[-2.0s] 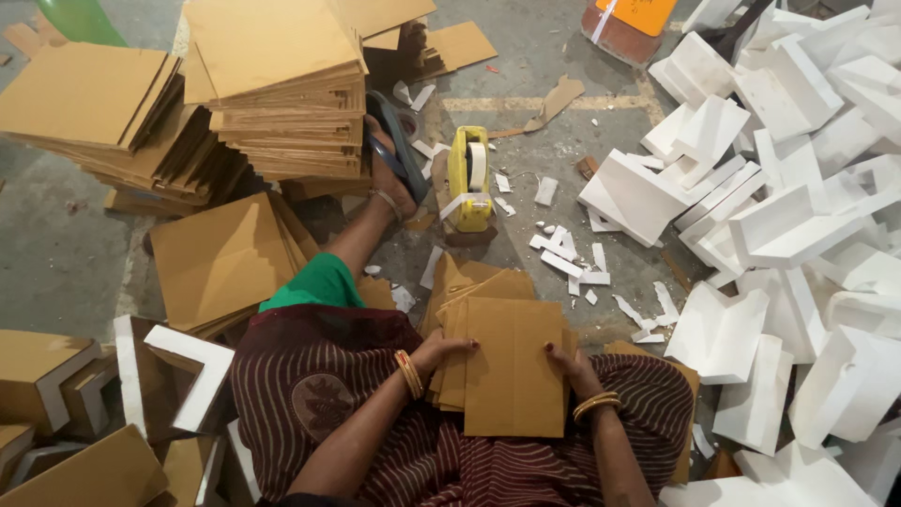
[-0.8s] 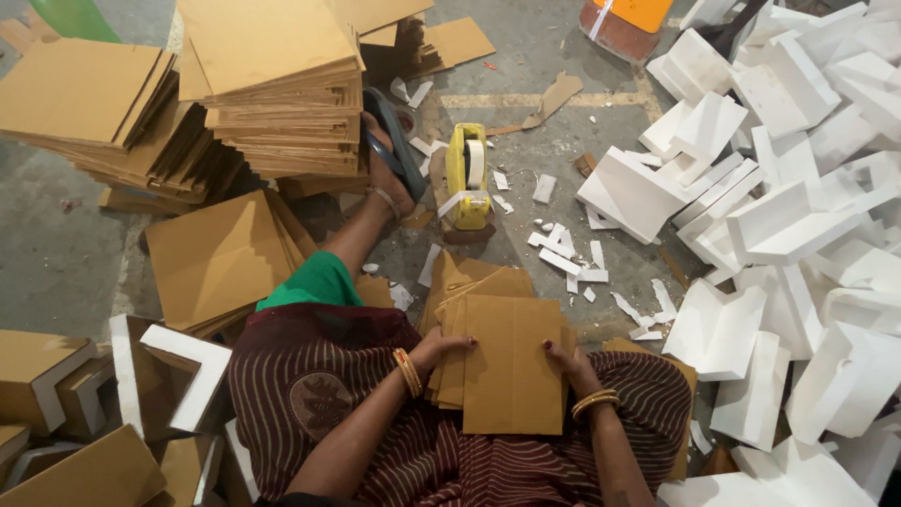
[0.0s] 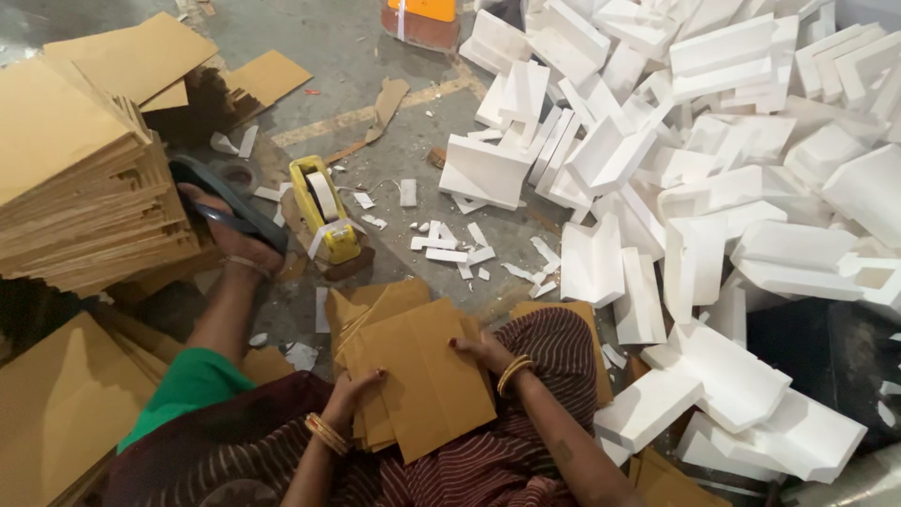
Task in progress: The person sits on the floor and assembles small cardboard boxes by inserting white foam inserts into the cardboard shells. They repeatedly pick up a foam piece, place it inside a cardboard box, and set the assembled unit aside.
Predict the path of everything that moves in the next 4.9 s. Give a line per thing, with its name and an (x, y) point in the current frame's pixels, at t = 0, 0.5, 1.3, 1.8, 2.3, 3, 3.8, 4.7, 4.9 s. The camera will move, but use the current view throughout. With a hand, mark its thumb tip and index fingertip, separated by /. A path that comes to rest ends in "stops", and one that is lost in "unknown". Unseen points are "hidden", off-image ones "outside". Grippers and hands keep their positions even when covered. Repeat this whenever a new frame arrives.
stack of small creased cardboard sheets: (417, 375) (421, 375) (420, 372) (423, 373) (422, 371) (427, 375) (425, 380) (398, 257) (391, 266)
left hand: (379, 367)/(385, 368) (381, 369)/(387, 371) (384, 363)/(391, 362) (384, 365)/(390, 367) (390, 350)/(398, 351) (388, 372)/(394, 374) (390, 377)/(395, 382) (316, 278)/(344, 285) (341, 347)/(352, 338)
right hand: (456, 342)/(451, 337) (458, 344)/(453, 336) (461, 329)/(462, 313) (456, 328)/(448, 321) (444, 335)/(442, 328) (461, 333)/(456, 326) (456, 312)/(452, 301) (516, 297)/(533, 179) (516, 323)/(541, 184)

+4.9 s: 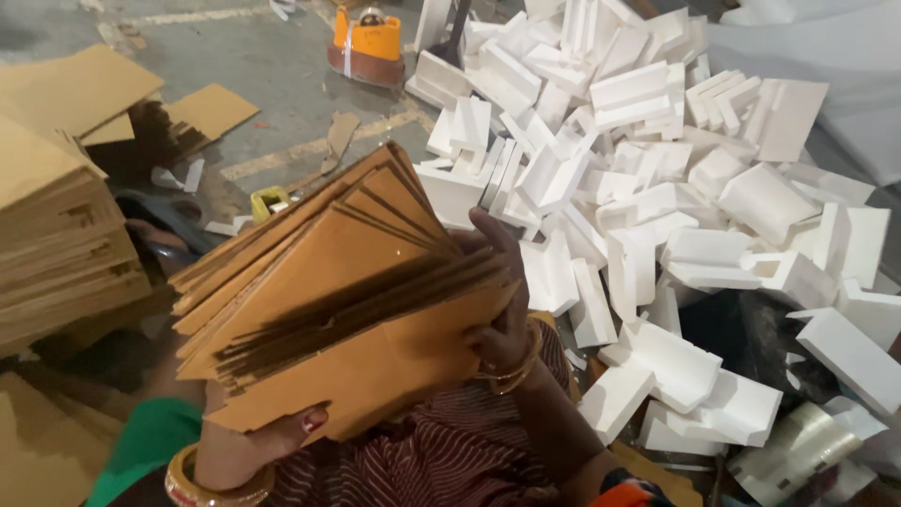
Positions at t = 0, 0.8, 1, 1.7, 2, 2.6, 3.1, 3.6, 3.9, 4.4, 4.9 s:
stack of small creased cardboard sheets: (345, 299) (362, 336) (350, 350) (334, 399) (336, 406) (346, 402) (367, 385) (347, 279) (326, 291) (341, 350) (342, 356)
left hand: (295, 388)/(305, 378) (279, 255)/(319, 254) (247, 239)/(280, 232) (141, 241)/(142, 223) (154, 242)/(135, 223) (145, 226)/(170, 200) (309, 227)/(322, 189) (303, 394)/(295, 323) (280, 390)/(270, 333) (307, 420)/(295, 371) (333, 410)/(273, 371)
right hand: (473, 339)/(482, 211) (495, 448)/(525, 287) (491, 456)/(516, 299) (494, 361)/(505, 301) (497, 370)/(506, 309) (512, 377)/(520, 317) (493, 384)/(504, 329) (431, 331)/(447, 239) (394, 340)/(410, 238) (375, 375)/(370, 324) (378, 379)/(374, 336)

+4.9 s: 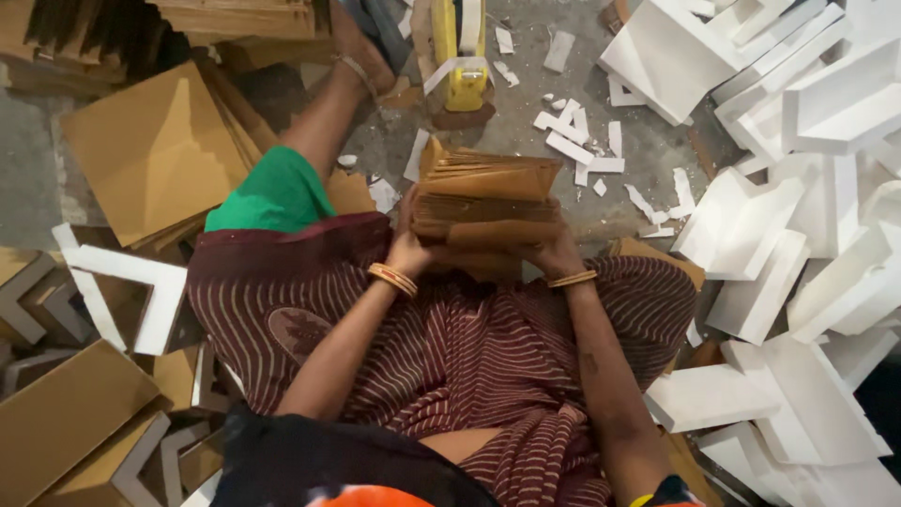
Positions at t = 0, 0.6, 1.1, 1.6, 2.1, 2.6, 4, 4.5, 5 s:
stack of small creased cardboard sheets: (486, 204) (488, 202) (485, 201) (477, 204) (471, 195) (468, 202) (485, 205) (481, 212) (467, 170)
single creased cardboard sheet: hidden hidden (493, 215) (489, 211) (484, 193) (491, 194) (635, 154) (490, 221) hidden
left hand: (454, 250)/(417, 183) (450, 239)/(431, 196) (442, 216)/(439, 196) (430, 206)/(432, 192) (428, 200)/(424, 180) (441, 201)/(424, 181) (457, 193)/(439, 180) (441, 185)/(451, 182) (427, 168)/(414, 136)
right hand: (508, 245)/(527, 201) (515, 249)/(539, 196) (563, 188)/(531, 182) (558, 188)/(528, 183) (538, 209)/(547, 197) (526, 211)/(541, 210) (661, 185)/(666, 170) (521, 182)/(509, 165) (559, 154)/(608, 111)

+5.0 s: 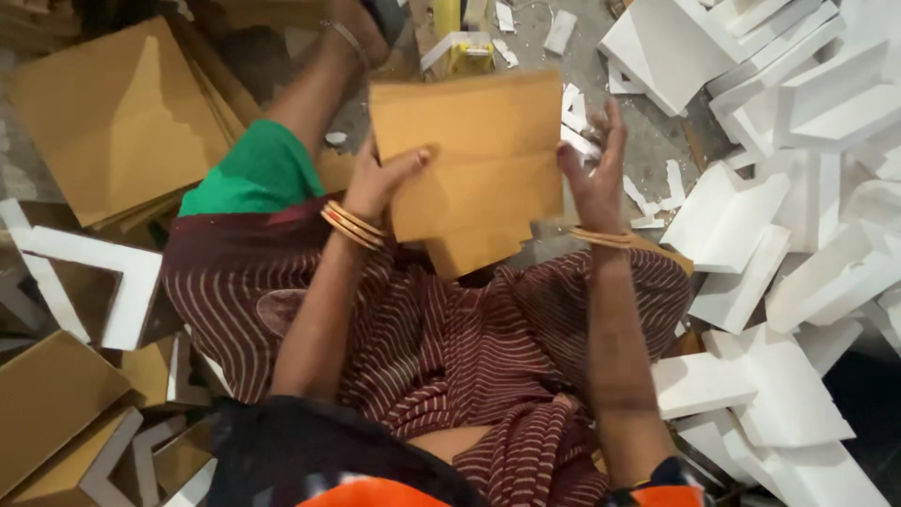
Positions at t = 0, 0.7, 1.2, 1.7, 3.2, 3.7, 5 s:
stack of small creased cardboard sheets: (467, 158) (463, 225) (480, 218) (478, 226) (475, 214) (483, 206) (538, 137)
left hand: (427, 154)/(411, 120) (447, 203)/(429, 155) (478, 192)/(479, 131) (469, 209)/(455, 130) (478, 184)/(464, 134) (474, 183)/(461, 123) (479, 138)/outside
right hand: (564, 146)/(612, 104) (504, 257)/(500, 246) (498, 261)/(493, 254) (499, 262)/(495, 254) (495, 253)/(488, 244) (499, 254)/(489, 244) (571, 192)/(585, 161)

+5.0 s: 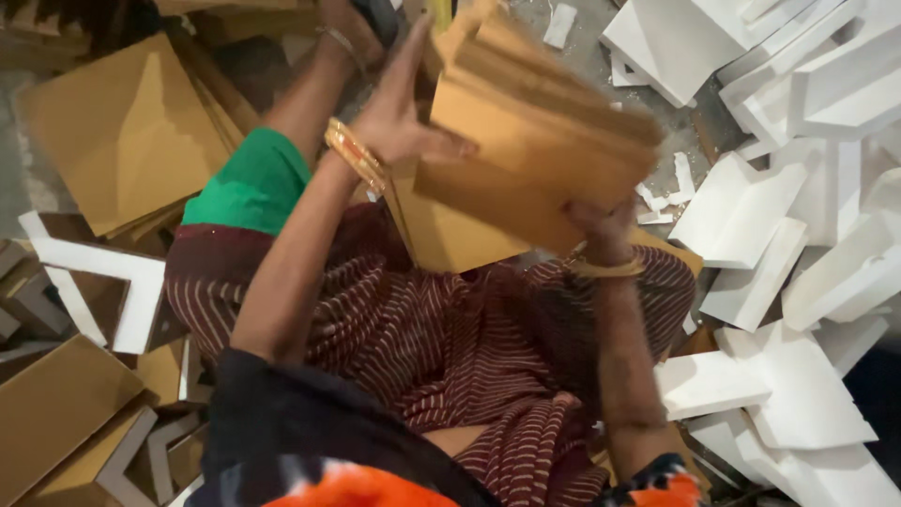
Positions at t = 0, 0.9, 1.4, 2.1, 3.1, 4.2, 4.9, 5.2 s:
stack of small creased cardboard sheets: (535, 148) (487, 195) (599, 151) (595, 148) (585, 134) stops
left hand: (474, 151)/(429, 3) (443, 229)/(420, 163) (554, 151)/(523, 123) (561, 133)/(531, 118) (409, 220)/(401, 212) (429, 259)/(434, 244) (396, 205)/(381, 161) (403, 215)/(391, 179)
right hand: (572, 202)/(588, 169) (519, 229)/(543, 180) (632, 162)/(632, 157) (626, 166)/(623, 163) (496, 237)/(525, 225) outside outside outside

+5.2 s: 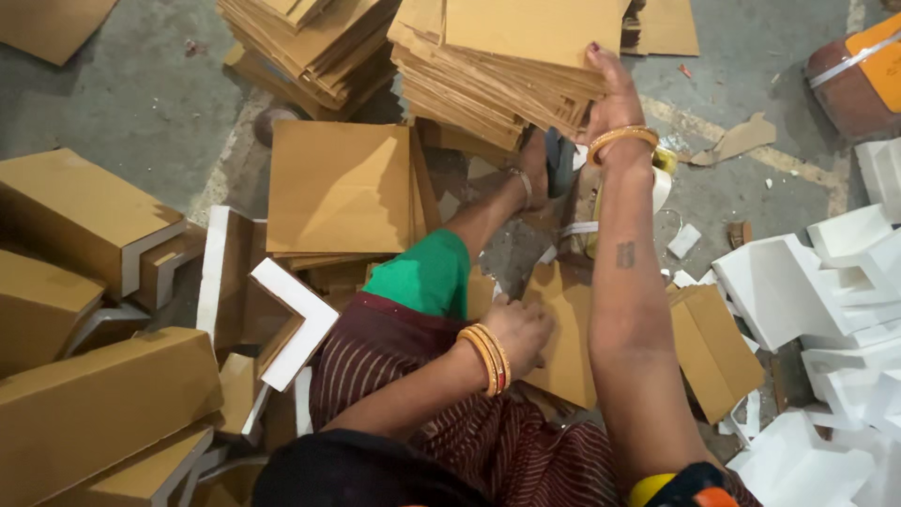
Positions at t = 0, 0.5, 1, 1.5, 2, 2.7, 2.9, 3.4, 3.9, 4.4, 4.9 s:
stack of larger cardboard sheets: (514, 42) (528, 48) (533, 65) (539, 112) (561, 324) (553, 355) (549, 358) (563, 376) (537, 366) (560, 377) (599, 375)
left hand: (538, 364)/(541, 329) (542, 248)/(541, 227) (384, 84)/(431, 86) (419, 89)/(448, 88) (468, 283)/(496, 270) (496, 301)/(520, 296) (486, 285)/(483, 299) (507, 317)/(521, 297) (510, 327)/(504, 321) (528, 367)/(506, 330) (570, 375)/(542, 287)
right hand: (597, 55)/(590, 50) (599, 88)/(598, 79) (616, 126)/(602, 119) (623, 205)/(615, 193) (622, 395)/(613, 372) (566, 417)/(579, 383) (567, 427)/(586, 391) (594, 420)/(595, 402) (570, 399)/(595, 391) (593, 418)/(606, 401) (624, 418)/(629, 401)

